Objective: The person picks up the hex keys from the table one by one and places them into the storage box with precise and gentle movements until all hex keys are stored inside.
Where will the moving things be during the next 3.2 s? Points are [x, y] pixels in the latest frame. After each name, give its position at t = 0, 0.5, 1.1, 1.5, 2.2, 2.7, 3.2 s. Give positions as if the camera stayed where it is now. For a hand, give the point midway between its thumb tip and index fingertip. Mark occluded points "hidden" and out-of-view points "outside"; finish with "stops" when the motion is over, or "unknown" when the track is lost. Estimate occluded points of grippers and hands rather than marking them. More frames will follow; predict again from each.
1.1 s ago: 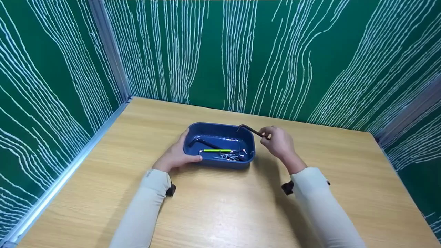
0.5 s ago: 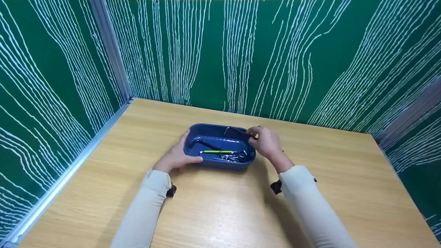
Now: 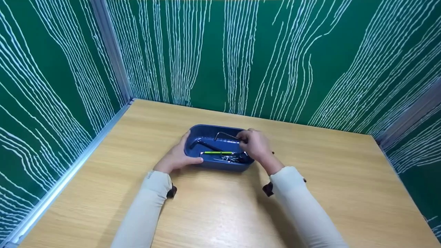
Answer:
long dark L-shaped hex key: [234, 137] [224, 139] [214, 143] [211, 146] [211, 150] [211, 151] hidden
right hand: [248, 139] [237, 140] [227, 145] [224, 146] [224, 149] [225, 151] unknown

